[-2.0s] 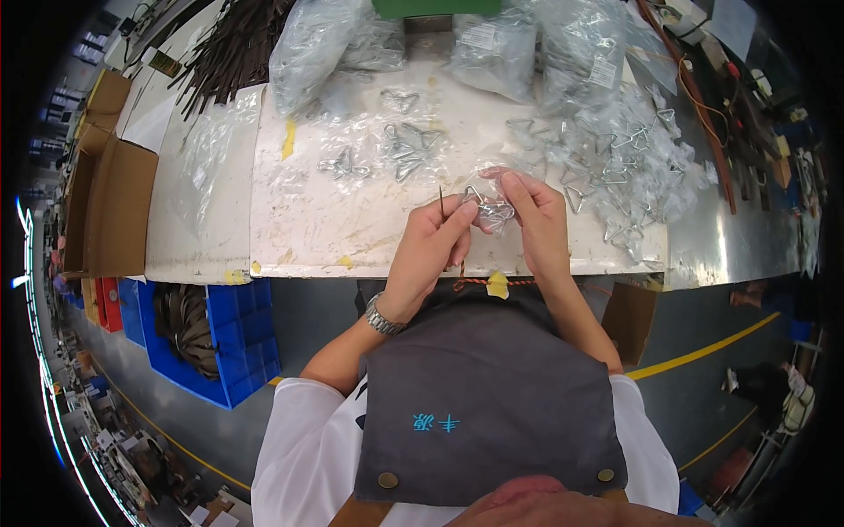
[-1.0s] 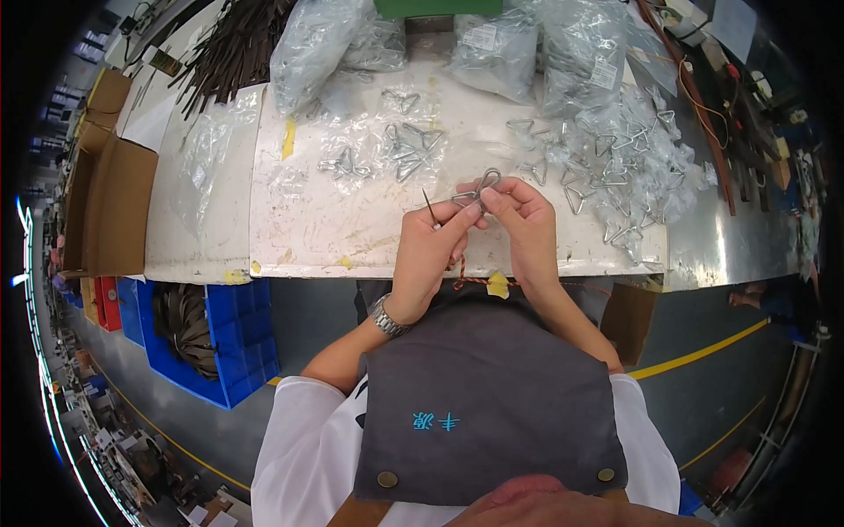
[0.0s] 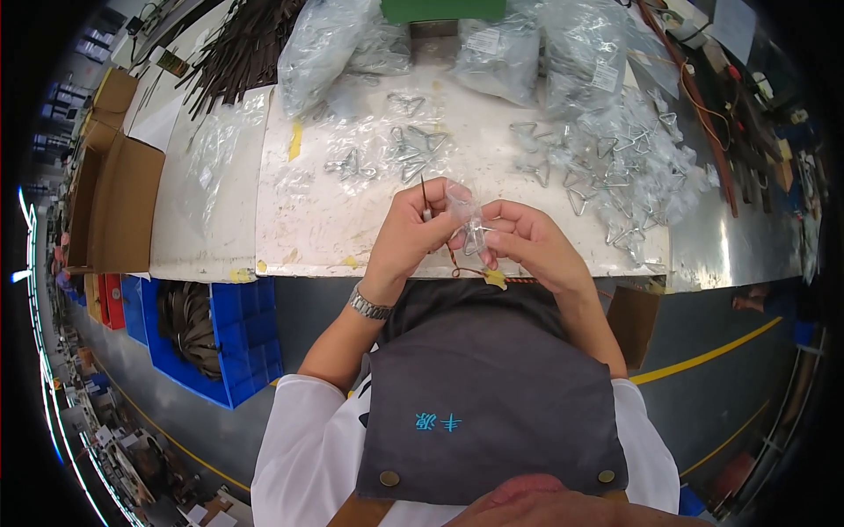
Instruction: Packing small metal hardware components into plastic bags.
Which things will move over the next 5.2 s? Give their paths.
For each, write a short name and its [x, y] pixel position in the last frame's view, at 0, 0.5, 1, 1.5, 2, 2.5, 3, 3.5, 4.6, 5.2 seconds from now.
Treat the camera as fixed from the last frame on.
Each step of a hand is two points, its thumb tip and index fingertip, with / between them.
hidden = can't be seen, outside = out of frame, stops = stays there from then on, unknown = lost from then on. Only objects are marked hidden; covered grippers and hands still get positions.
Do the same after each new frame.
thin metal awl: [426, 206] [430, 223] hidden hidden hidden [331, 156] [429, 192] [454, 216] [444, 205] [451, 210]
orange braided cord with tag: [485, 275] [459, 254] [432, 233] [463, 245] [488, 255] [434, 249] [500, 266] [514, 274] [507, 279] [508, 282]
metal triangle snap hook: [473, 232] [477, 250] [485, 247] [479, 245] [642, 130] hidden hidden hidden hidden hidden
small clear plastic bag: [464, 213] [463, 229] [464, 234] [476, 236] [639, 123] hidden hidden hidden hidden hidden
metal triangle snap hook: [342, 165] [342, 165] [342, 165] [342, 165] [342, 165] [346, 150] [467, 203] [484, 219] [481, 190] [482, 193]
small clear plastic bag: [338, 161] [338, 161] [338, 161] [338, 161] [338, 161] [346, 152] [463, 214] [480, 225] [478, 205] [487, 193]
left hand: [466, 214]/[473, 207] [467, 232]/[475, 230] [403, 190]/[414, 169] [461, 244]/[483, 219] [401, 178]/[406, 166] [344, 166]/[341, 155] [464, 204]/[464, 209] [466, 202]/[467, 194] [489, 205]/[499, 206] [491, 207]/[495, 208]
right hand: [489, 227]/[478, 222] [487, 233]/[458, 256] [489, 244]/[483, 266] [487, 237]/[478, 252] [624, 128]/[623, 119] [499, 202]/[487, 181] [476, 201]/[476, 191] [484, 203]/[481, 211] [505, 176]/[491, 169] [510, 182]/[499, 171]

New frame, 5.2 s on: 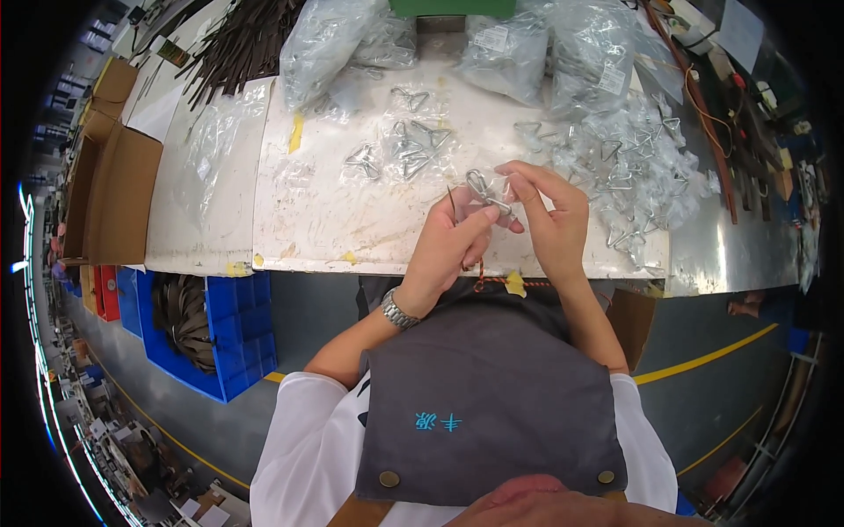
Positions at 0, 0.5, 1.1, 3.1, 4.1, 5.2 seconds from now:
thin metal awl: [452, 208] [448, 215] [431, 213] [418, 220] hidden [394, 99]
orange braided cord with tag: [508, 282] [503, 278] [498, 282] hidden hidden [449, 211]
metal triangle snap hook: [485, 192] [485, 202] [498, 205] [464, 262] [493, 212] hidden
small clear plastic bag: [491, 192] [487, 203] [476, 199] [439, 243] [491, 205] hidden
left hand: [493, 206]/[497, 207] [487, 215]/[492, 212] [478, 218]/[482, 214] [445, 238]/[455, 241] [476, 214]/[493, 198] [384, 103]/[390, 92]
right hand: [513, 182]/[502, 170] [505, 182]/[474, 180] [496, 192]/[474, 170] [470, 243]/[446, 258] [506, 216]/[500, 207] [538, 179]/[544, 155]

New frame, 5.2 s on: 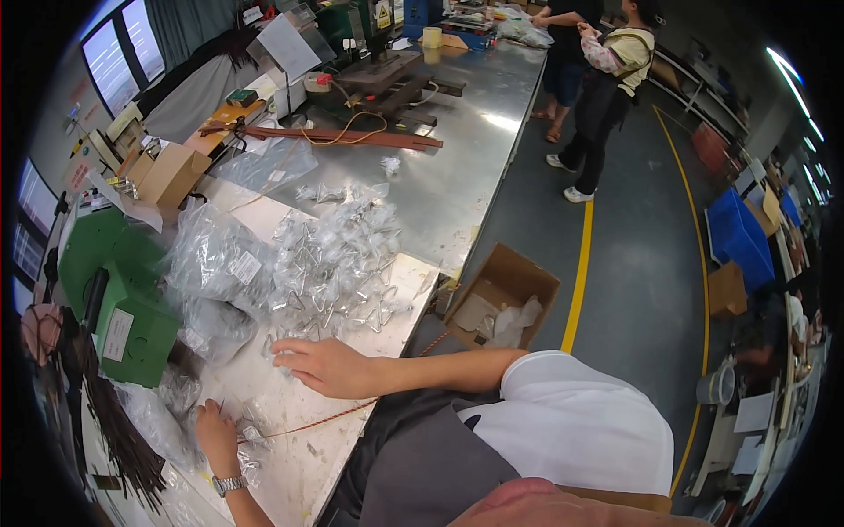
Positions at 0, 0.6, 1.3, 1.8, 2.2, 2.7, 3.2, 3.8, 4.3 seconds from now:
thin metal awl: [220, 410] [214, 441] [255, 460] [267, 451] [274, 448] [273, 444] [275, 450] [288, 449] [286, 446]
orange braided cord with tag: [323, 420] [321, 432] [317, 450] [332, 429] [335, 434] [336, 430] [336, 435] stops
metal triangle snap hook: hidden [250, 435] [280, 428] [296, 416] [291, 416] [290, 416] [287, 421] [294, 423] [291, 427]
small clear plastic bag: hidden [242, 435] [275, 431] [292, 421] [287, 419] [287, 420] [287, 429] [277, 392] [279, 417]
left hand: [220, 418]/[214, 409] [237, 433]/[228, 428] [266, 442]/[262, 426] [277, 426]/[276, 421] [285, 428]/[287, 423] [281, 423]/[282, 418] [280, 427]/[286, 421] [292, 427]/[293, 413] [295, 428]/[292, 417]
right hand: [297, 373]/[279, 361] [273, 417]/[274, 431] [292, 422]/[296, 423] [299, 404]/[307, 408] [294, 400]/[300, 404] [279, 399]/[293, 409] [279, 404]/[288, 411] [271, 398]/[262, 397] [283, 410]/[276, 416]

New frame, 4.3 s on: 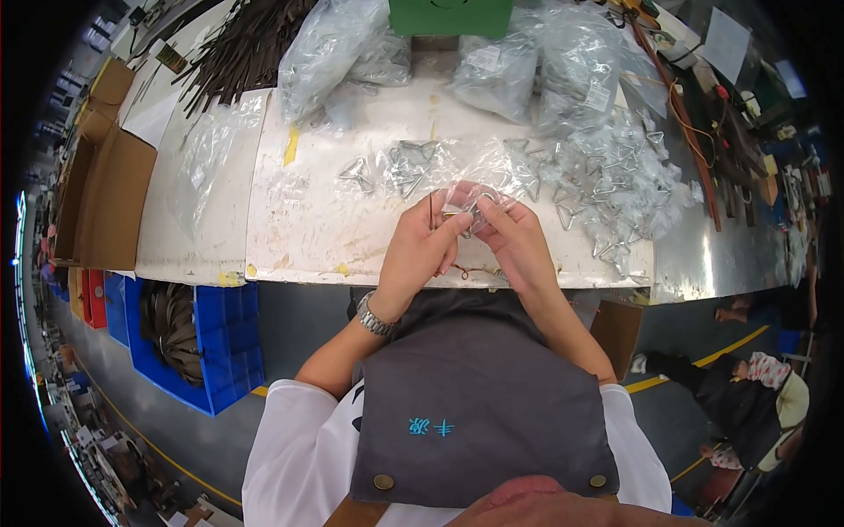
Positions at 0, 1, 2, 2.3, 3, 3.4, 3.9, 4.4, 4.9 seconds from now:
thin metal awl: [431, 215] [418, 219] [405, 225] [385, 199] [349, 153] [335, 157] [407, 188] [408, 197] [404, 203]
orange braided cord with tag: [480, 271] hidden hidden hidden [453, 260] [427, 249] [471, 270] [489, 269] [479, 260]
metal triangle snap hook: [468, 213] [465, 239] [479, 255] [472, 255] hidden hidden hidden hidden hidden
small clear plastic bag: [472, 195] [461, 221] [451, 244] [470, 246] hidden hidden hidden hidden hidden
metal triangle snap hook: [356, 175] [356, 175] [356, 175] [356, 175] [358, 176] [361, 170] [451, 211] [460, 209] [461, 189]
small clear plastic bag: [356, 177] [356, 177] [356, 177] [356, 177] [351, 172] [361, 172] [447, 225] [454, 213] [458, 204]
left hand: [467, 218]/[471, 207] [456, 232]/[467, 211] [420, 223]/[440, 195] [459, 253]/[482, 220] [356, 173]/[351, 159] [348, 179]/[345, 166] [440, 206]/[437, 196] [446, 192]/[442, 192] [438, 196]/[444, 201]
right hand: [486, 197]/[463, 188] [473, 225]/[455, 239] [485, 245]/[473, 266] [481, 243]/[465, 248] [608, 148]/[616, 118] [483, 226]/[471, 199] [454, 207]/[447, 207] [465, 209]/[460, 208] [478, 196]/[473, 190]

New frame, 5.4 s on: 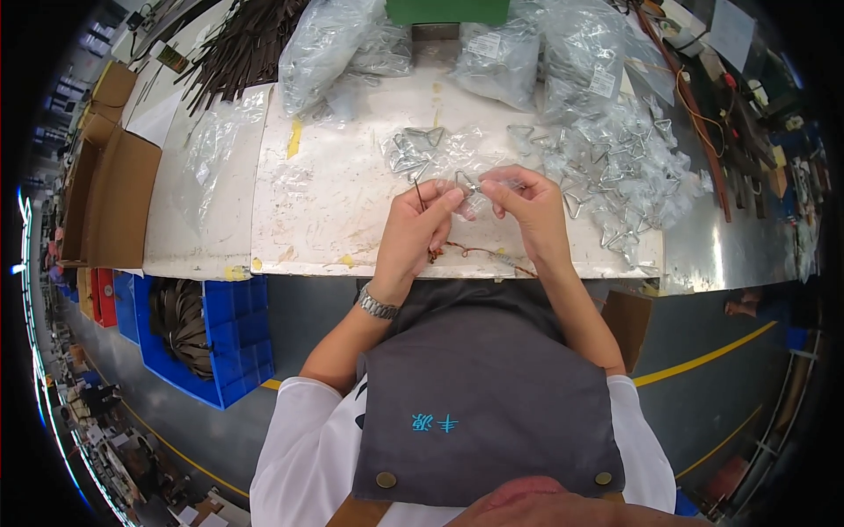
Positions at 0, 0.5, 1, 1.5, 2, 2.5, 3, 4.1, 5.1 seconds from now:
thin metal awl: [421, 199] [440, 200] [472, 197] [451, 207] [428, 212] [398, 210] [432, 217] [426, 217] hidden
orange braided cord with tag: [485, 252] [501, 266] [496, 263] [489, 261] [483, 255] [476, 252] [480, 257] hidden [456, 242]
metal triangle snap hook: [471, 187] [484, 210] [516, 179] [494, 203] [476, 223] [462, 189] [484, 198] [476, 247] [498, 248]
small clear plastic bag: [472, 194] [481, 220] [509, 183] [492, 191] [494, 189] [494, 191] [492, 185] [471, 228] [465, 215]
left hand: [454, 192]/[466, 194] [468, 209]/[468, 209] [478, 199]/[487, 198] [481, 208]/[492, 216] [472, 219]/[474, 217] [444, 193]/[443, 197] [472, 207]/[475, 210] [470, 241]/[472, 229] [433, 199]/[446, 168]
right hand: [484, 190]/[482, 177] [488, 215]/[475, 213] [508, 165]/[488, 165] [524, 167]/[482, 169] [525, 167]/[482, 166] [522, 171]/[479, 166] [518, 179]/[484, 163] [468, 257]/[452, 262] [494, 241]/[487, 254]

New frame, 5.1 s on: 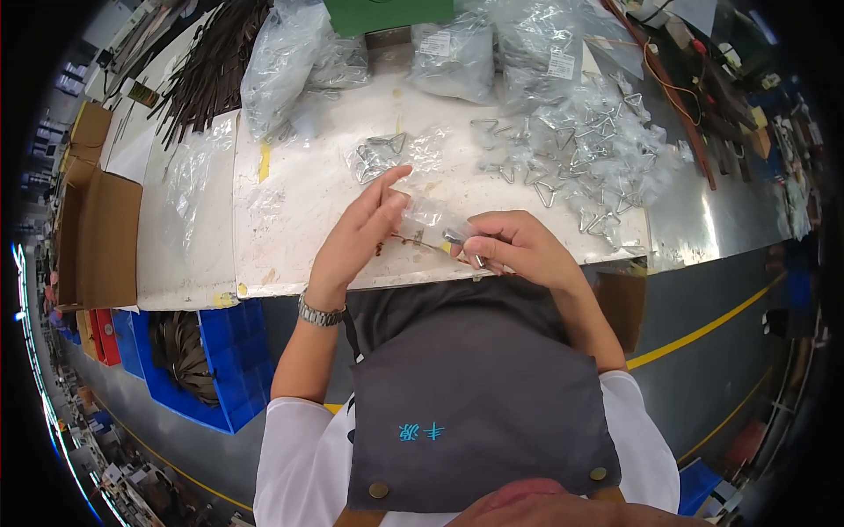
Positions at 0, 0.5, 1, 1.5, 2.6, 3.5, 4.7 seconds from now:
thin metal awl: hidden hidden hidden [331, 170] [313, 166] [373, 194] [401, 214]
orange braided cord with tag: [429, 246] [433, 256] [437, 264] [423, 247] [419, 241] [449, 256] [459, 258]
metal triangle snap hook: [466, 249] [474, 251] [431, 223] [557, 94] hidden hidden hidden
small clear plastic bag: [429, 220] [459, 242] [430, 213] [556, 89] hidden hidden hidden
metal snap hook in clear bag: hidden hidden hidden hidden [351, 137] [432, 177] [439, 199]
left hand: [400, 207]/[410, 174] [433, 258]/[456, 209] [423, 224]/[437, 217] [351, 176]/[347, 151] [340, 152]/[350, 157] [407, 198]/[415, 185] [431, 198]/[446, 207]
right hand: [465, 241]/[461, 255] [469, 240]/[462, 254] [438, 229]/[438, 241] [547, 112]/[564, 84] [447, 213]/[436, 196] [452, 183]/[445, 189] [454, 183]/[435, 184]

